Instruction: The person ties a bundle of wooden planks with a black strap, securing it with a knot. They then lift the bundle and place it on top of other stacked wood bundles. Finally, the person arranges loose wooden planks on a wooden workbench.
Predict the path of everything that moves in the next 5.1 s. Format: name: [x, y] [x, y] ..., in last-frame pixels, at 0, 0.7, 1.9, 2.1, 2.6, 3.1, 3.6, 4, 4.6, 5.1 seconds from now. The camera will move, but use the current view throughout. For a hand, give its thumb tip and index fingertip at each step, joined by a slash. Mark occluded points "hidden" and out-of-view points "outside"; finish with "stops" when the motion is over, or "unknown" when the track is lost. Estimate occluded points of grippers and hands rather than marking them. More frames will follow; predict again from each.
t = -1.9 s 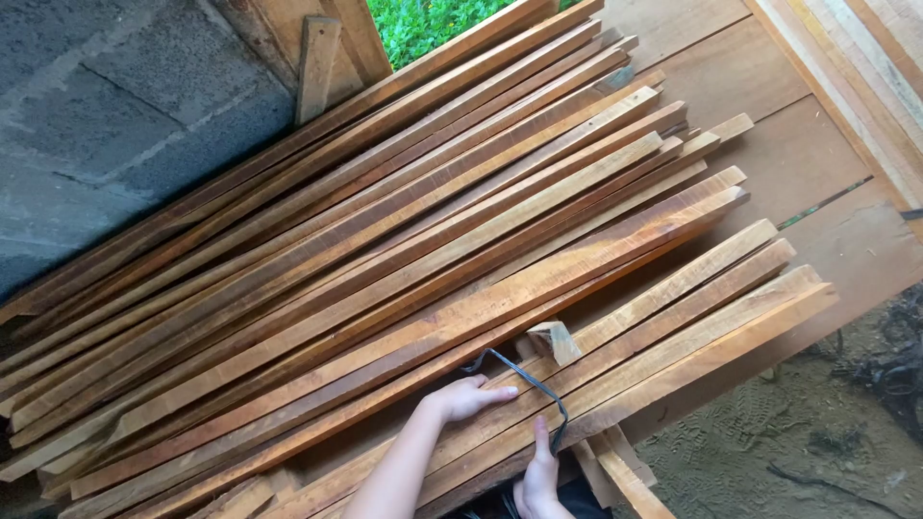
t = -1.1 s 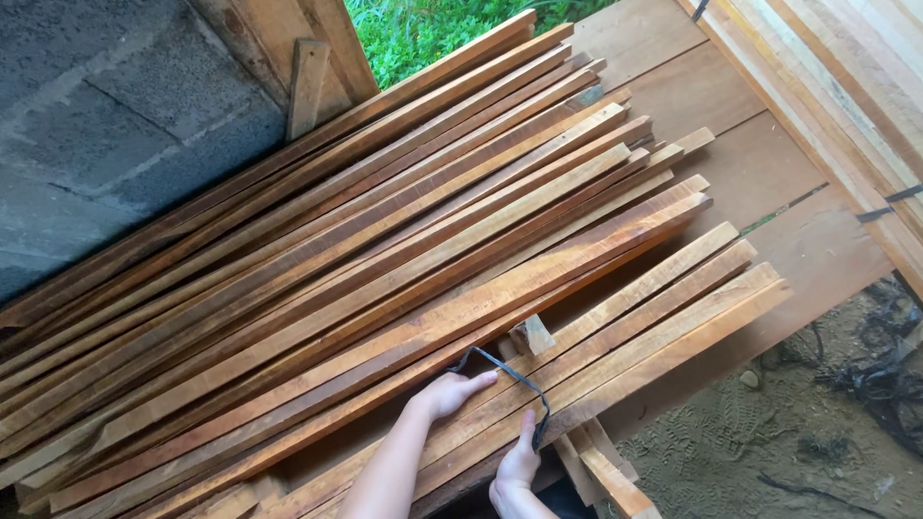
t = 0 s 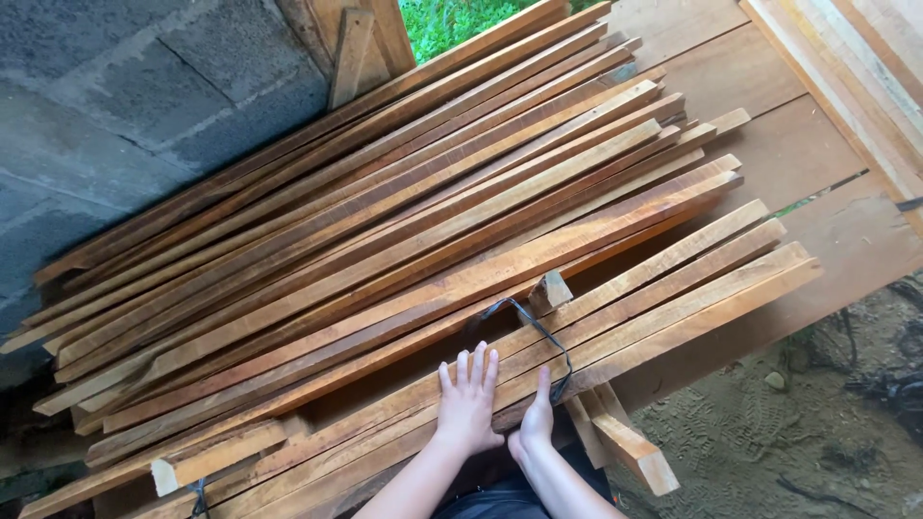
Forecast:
black strap: [547, 334] [547, 348] [533, 429] [560, 487] [608, 496] [555, 428] [509, 368] [476, 325] [450, 338] [485, 375]
left hand: [499, 443]/[491, 351] [501, 439]/[487, 350] [500, 439]/[486, 350] [499, 440]/[487, 350] [501, 442]/[488, 352] [524, 421]/[485, 347] [489, 344]/[477, 355] [480, 334]/[481, 347] [465, 337]/[470, 351] [476, 348]/[489, 364]
right hand: [548, 370]/[530, 374] [520, 395]/[513, 404] [563, 470]/[552, 469] [565, 494]/[570, 501] [531, 432]/[525, 433] [513, 425]/[514, 413] [518, 421]/[525, 402] [520, 435]/[520, 417] [492, 423]/[497, 426] [475, 310]/[479, 333]

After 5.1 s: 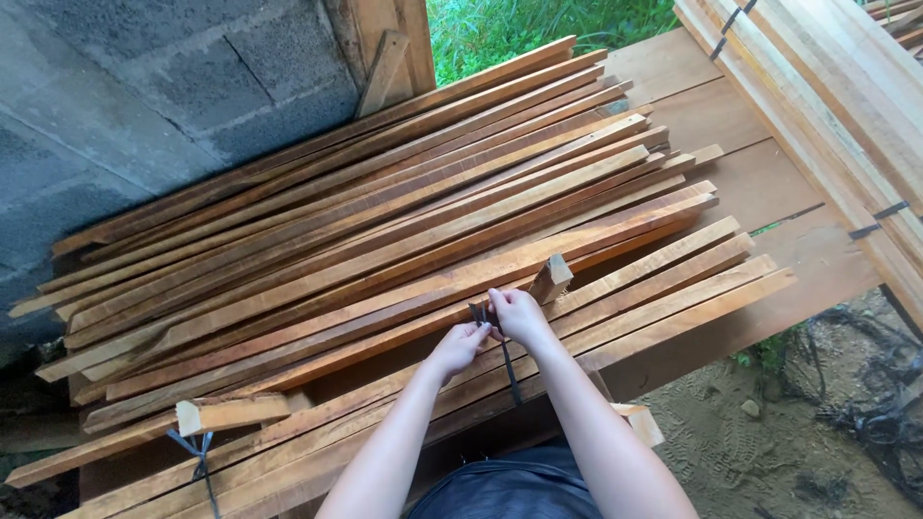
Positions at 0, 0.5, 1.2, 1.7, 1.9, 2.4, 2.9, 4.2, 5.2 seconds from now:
black strap: [502, 343] [495, 335] [486, 300] [484, 321] [485, 326] [493, 320] [490, 331] [492, 326] [485, 321]
left hand: [489, 326]/[500, 343] [486, 322]/[494, 337] [507, 316]/[502, 323] [492, 325]/[489, 344] [485, 327]/[491, 330] [493, 320]/[493, 332] [485, 317]/[490, 327] [486, 324]/[486, 328] [478, 306]/[488, 317]
right hand: [490, 291]/[493, 313] [497, 367]/[494, 357] [492, 334]/[494, 336] [493, 328]/[487, 325] [493, 328]/[486, 328] [495, 327]/[488, 330] [494, 326]/[490, 330] [494, 339]/[495, 337] [493, 326]/[485, 312]

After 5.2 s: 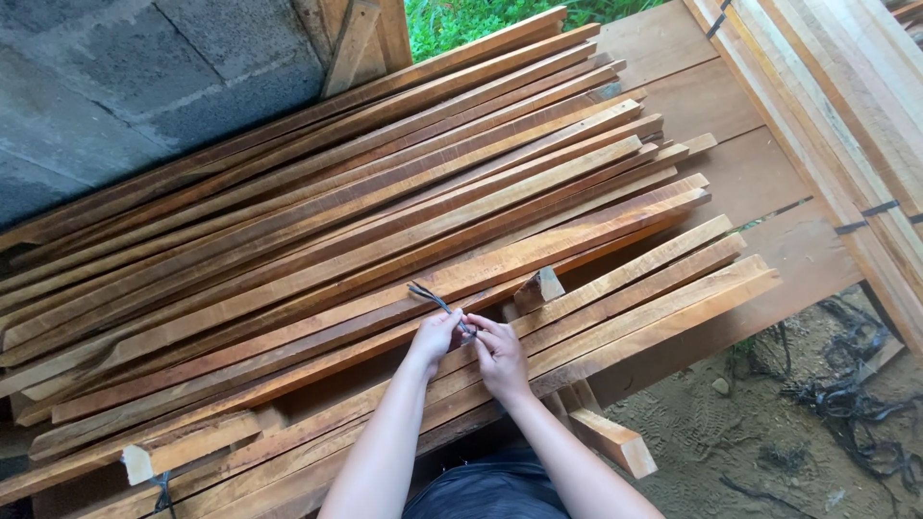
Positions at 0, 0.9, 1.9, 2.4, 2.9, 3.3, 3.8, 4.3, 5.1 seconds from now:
bundle of wooden planks: [401, 418] [409, 414] [411, 417] [413, 409] [413, 422] [419, 417] [413, 422] [415, 419] [422, 427]
black strap: [466, 329] [471, 343] [470, 335] [473, 329] [481, 366] [481, 355] [475, 348] [476, 358] [480, 363]
left hand: [459, 309]/[470, 321] [461, 304]/[468, 318] [458, 306]/[466, 320] [458, 311]/[465, 328] [473, 316]/[476, 330] [474, 316]/[479, 332] [480, 336]/[486, 353] [463, 330]/[470, 345] [490, 462]/[464, 369]
right hand: [474, 338]/[465, 323] [477, 369]/[475, 362] [477, 346]/[480, 343] [480, 340]/[485, 352] [486, 383]/[489, 378] [482, 389]/[484, 381] [483, 369]/[481, 363] [482, 381]/[482, 375] [482, 386]/[483, 380]

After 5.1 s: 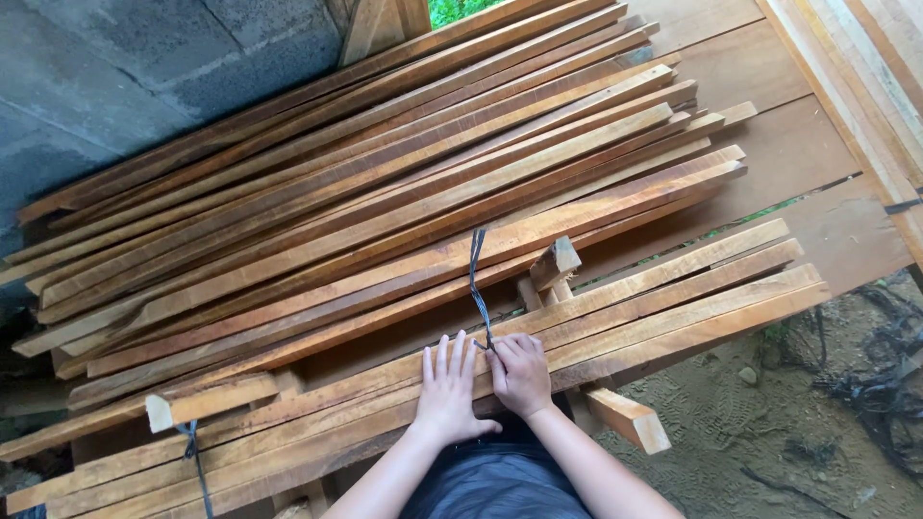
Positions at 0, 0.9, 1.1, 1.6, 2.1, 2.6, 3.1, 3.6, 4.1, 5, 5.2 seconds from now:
left hand: [496, 429]/[471, 338] [468, 337]/[468, 324] [489, 318]/[480, 332] [482, 315]/[485, 326] [477, 304]/[483, 319] [480, 360]/[469, 328] [490, 420]/[475, 340] [485, 318]/[478, 316] [486, 310]/[490, 321] [464, 299]/[475, 312] [457, 300]/[467, 313]
right hand: [489, 354]/[491, 349] [488, 357]/[489, 350] [484, 354]/[486, 349] [490, 336]/[486, 338] [489, 362]/[488, 353] [489, 359]/[489, 351] [490, 354]/[485, 349] [487, 353]/[487, 346] [488, 340]/[485, 345] [485, 306]/[489, 302] [479, 309]/[489, 321]

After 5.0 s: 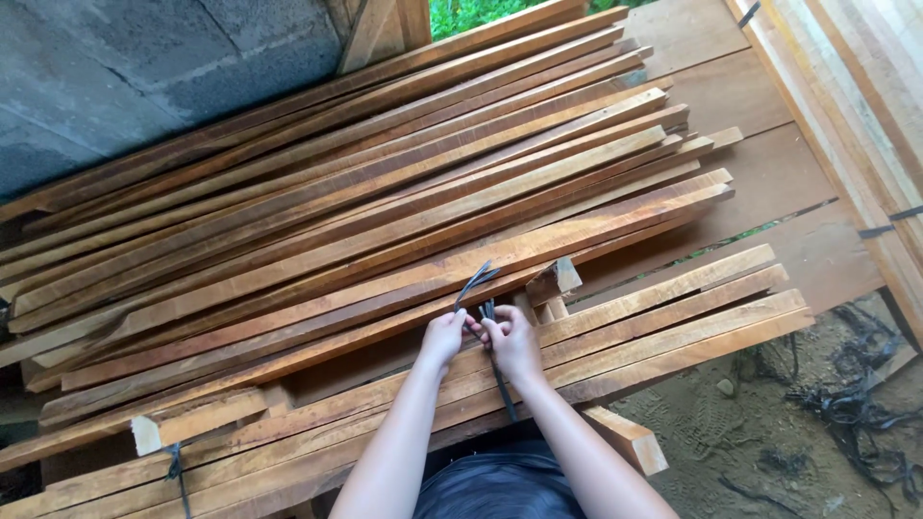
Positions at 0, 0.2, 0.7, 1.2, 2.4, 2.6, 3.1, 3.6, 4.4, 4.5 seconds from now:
left hand: [462, 311]/[474, 324] [456, 313]/[466, 326] [478, 340]/[484, 328] [473, 341]/[477, 338] [484, 335]/[486, 334] stops
right hand: [486, 320]/[489, 316] [479, 323]/[489, 335] [478, 330]/[477, 337] [478, 329]/[476, 336] [495, 339]/[487, 329] [498, 339]/[496, 337] [493, 335]/[494, 335] [492, 333]/[495, 330] [496, 337]/[500, 339] [497, 343]/[508, 345]

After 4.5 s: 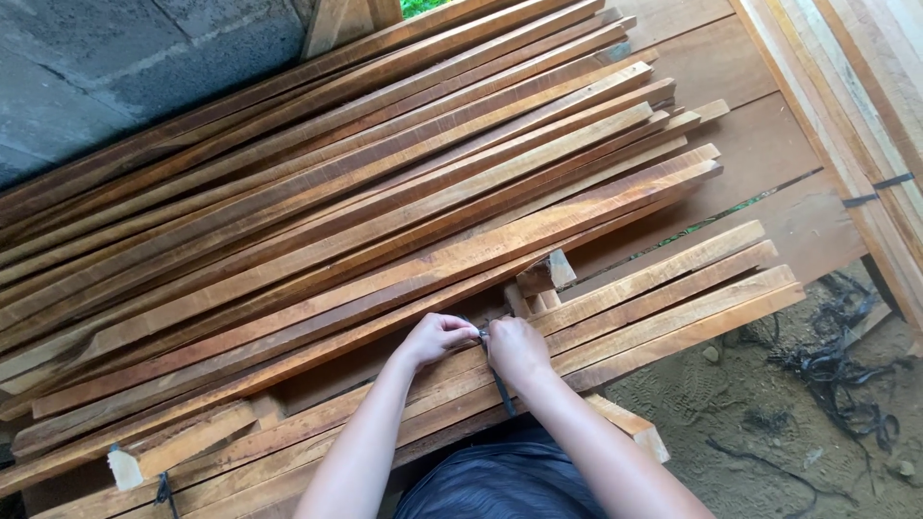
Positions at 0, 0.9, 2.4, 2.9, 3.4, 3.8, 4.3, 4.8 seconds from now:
left hand: [474, 333]/[478, 334] [466, 333]/[465, 333] [487, 343]/[482, 346] [485, 340]/[480, 340] [488, 346]/[484, 346] [482, 330]/[481, 329] [487, 334]/[483, 335] [477, 336]/[474, 325]
right hand: [487, 340]/[499, 341] [480, 353]/[485, 346] [472, 308]/[475, 309] [463, 295]/[469, 310] [471, 299]/[472, 314] [473, 307]/[478, 305] [470, 296]/[472, 308] [469, 288]/[493, 257]

